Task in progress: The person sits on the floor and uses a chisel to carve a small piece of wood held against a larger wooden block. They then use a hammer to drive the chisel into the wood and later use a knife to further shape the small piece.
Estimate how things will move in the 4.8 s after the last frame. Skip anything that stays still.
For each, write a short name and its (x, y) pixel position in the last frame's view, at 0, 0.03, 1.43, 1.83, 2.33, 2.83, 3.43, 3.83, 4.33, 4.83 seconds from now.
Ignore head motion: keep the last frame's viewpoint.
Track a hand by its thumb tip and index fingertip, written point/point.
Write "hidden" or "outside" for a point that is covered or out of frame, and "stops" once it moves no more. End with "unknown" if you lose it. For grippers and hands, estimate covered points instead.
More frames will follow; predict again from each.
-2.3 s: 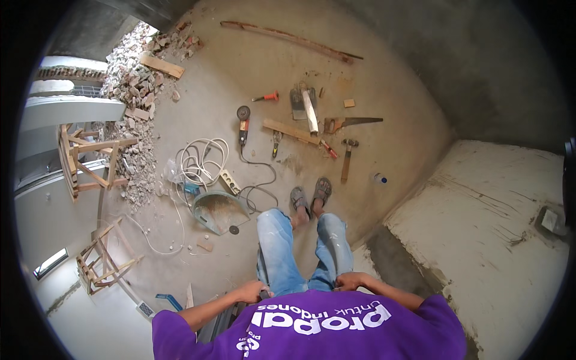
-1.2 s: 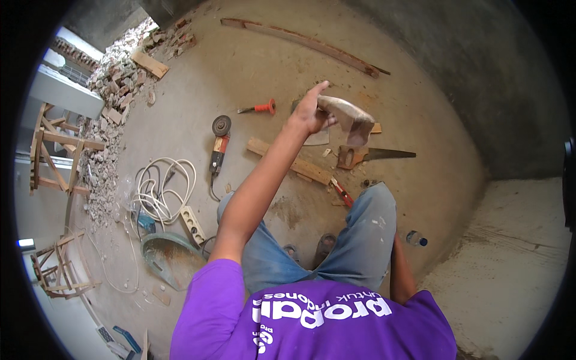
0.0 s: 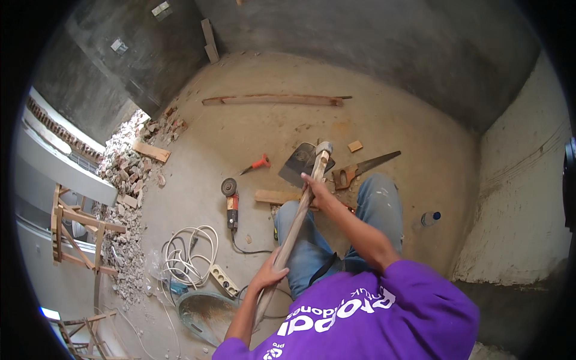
hoe with wooden handle: (309, 191) (308, 191) (310, 160) (301, 190) (273, 230) (274, 269) (215, 264) (191, 271) (217, 272) (233, 262)
left hand: (288, 267)/(282, 246) (284, 272)/(277, 250) (298, 170)/(295, 144) (293, 222)/(283, 193) (293, 273)/(289, 258) (319, 302)/(311, 283) (270, 287)/(252, 256) (198, 282)/(176, 247) (213, 269)/(225, 256) (229, 258)/(236, 254)
right hand: (304, 172)/(307, 179) (300, 177)/(304, 183) (268, 190)/(285, 156) (269, 228)/(280, 191) (277, 271)/(275, 262) (289, 287)/(282, 276) (264, 284)/(244, 264) (355, 209)/(352, 196) (362, 198)/(360, 195) (355, 209)/(354, 207)

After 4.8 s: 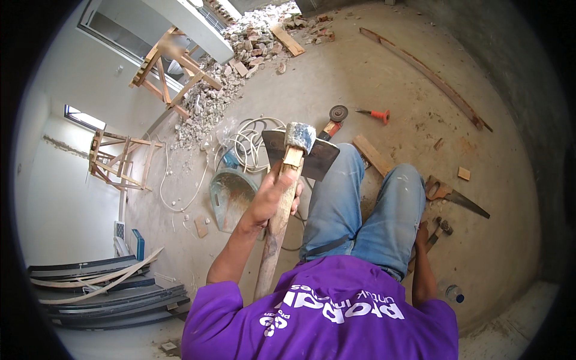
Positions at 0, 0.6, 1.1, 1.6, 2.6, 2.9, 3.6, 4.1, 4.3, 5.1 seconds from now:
hoe with wooden handle: (288, 178) (331, 179) (359, 187) (354, 182) (349, 174) (348, 171) (353, 175) (355, 173) (357, 172) (354, 168)
red-handled knife: hidden (447, 220) (386, 195) (375, 184) (365, 177) (371, 167) (373, 170) (376, 177) (365, 183) (361, 176)
left hand: (290, 170)/(299, 171) (327, 166)/(343, 173) (361, 203)/(365, 172) (359, 197)/(360, 168) (349, 191)/(356, 164) (349, 187)/(357, 160) (355, 190)/(361, 161) (353, 190)/(361, 161) (353, 193)/(362, 161) (342, 190)/(356, 165)
right hand: (420, 221)/(420, 219) (449, 217)/(442, 212) (382, 209)/(395, 209) (371, 195)/(390, 191) (359, 189)/(377, 186) (368, 175)/(380, 183) (368, 179)/(384, 181) (377, 185)/(389, 191) (364, 194)/(379, 194) (358, 188)/(375, 187)

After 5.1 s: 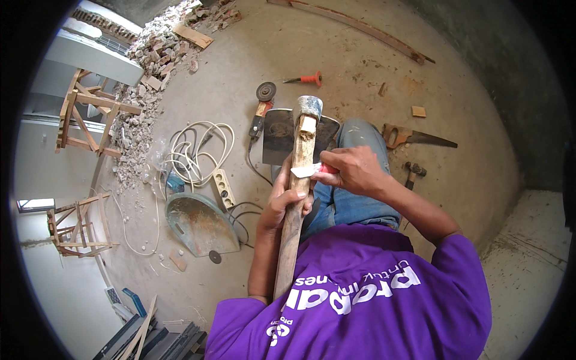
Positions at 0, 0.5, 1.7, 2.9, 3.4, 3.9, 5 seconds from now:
hoe with wooden handle: (303, 157) (304, 156) (298, 161) (306, 156) (305, 160) (316, 178) (265, 169)
red-handled knife: (317, 169) (333, 142) (316, 174) (322, 164) (334, 146) (332, 184) (291, 165)
left hand: (300, 189)/(303, 151) (308, 191)/(304, 148) (307, 198)/(293, 153) (313, 196)/(299, 151) (313, 199)/(299, 151) (325, 208)/(303, 173) (274, 212)/(271, 172)
right hand: (315, 177)/(333, 167) (329, 153)/(347, 149) (312, 184)/(331, 175) (317, 171)/(336, 162) (329, 154)/(345, 148) (328, 192)/(342, 188) (287, 176)/(309, 164)

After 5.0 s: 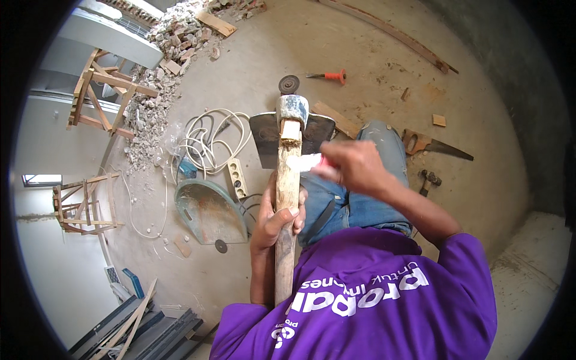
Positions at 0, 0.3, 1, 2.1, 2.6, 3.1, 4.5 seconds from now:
hoe with wooden handle: (289, 164) (294, 169) (279, 169) (291, 168) (312, 167) (317, 183) (290, 179)
red-handled knife: (315, 163) (316, 164) (299, 179) (308, 180) (336, 148) (350, 155) (309, 159)
left hand: (296, 210)/(294, 168) (297, 211)/(299, 175) (273, 209)/(287, 181) (288, 207)/(297, 176) (311, 205)/(314, 168) (321, 229)/(313, 180) (298, 220)/(295, 183)
right hand: (311, 174)/(333, 164) (312, 172)/(334, 163) (297, 188)/(316, 177) (308, 191)/(331, 177) (332, 163)/(351, 155) (356, 166)/(358, 158) (315, 172)/(324, 163)

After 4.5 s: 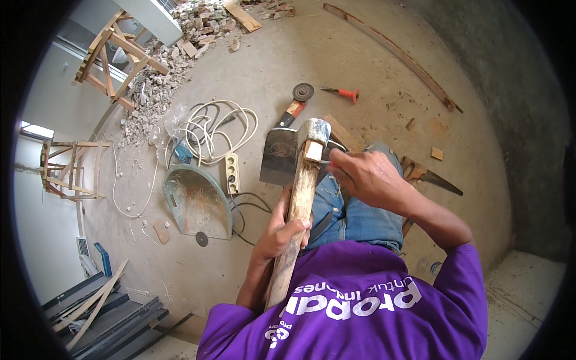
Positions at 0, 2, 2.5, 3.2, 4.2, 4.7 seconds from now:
hoe with wooden handle: (305, 180) (306, 175) (299, 176) (265, 179) (301, 182) (303, 183)
red-handled knife: (328, 164) (328, 184) (321, 167) (352, 185) (379, 202) (377, 198)
left hand: (308, 221)/(306, 186) (308, 218)/(303, 182) (300, 218)/(299, 184) (259, 213)/(267, 186) (299, 199)/(284, 167) (298, 191)/(289, 173)
right hand: (331, 177)/(341, 171) (331, 192)/(344, 185) (331, 165)/(342, 163) (341, 184)/(341, 188) (380, 203)/(374, 185) (381, 200)/(376, 184)

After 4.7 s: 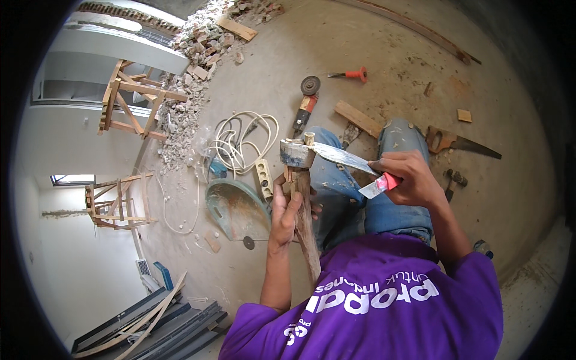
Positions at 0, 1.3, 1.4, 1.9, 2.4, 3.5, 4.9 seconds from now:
hoe with wooden handle: (300, 182) (306, 174) (305, 174) (296, 164) (292, 159) (247, 89) (269, 177)
red-handled knife: (381, 184) (392, 167) (391, 165) (396, 166) (393, 173) (446, 152) (448, 218)
left hand: (297, 191)/(292, 173) (317, 215)/(316, 198) (316, 213)/(315, 197) (306, 203)/(304, 184) (303, 203)/(300, 184) (240, 177)/(228, 160) (213, 183)/(217, 178)
right hand: (386, 186)/(376, 170) (384, 170)/(381, 160) (383, 169)/(378, 159) (376, 164)/(377, 156) (375, 163)/(375, 154) (441, 158)/(449, 151) (444, 220)/(452, 220)

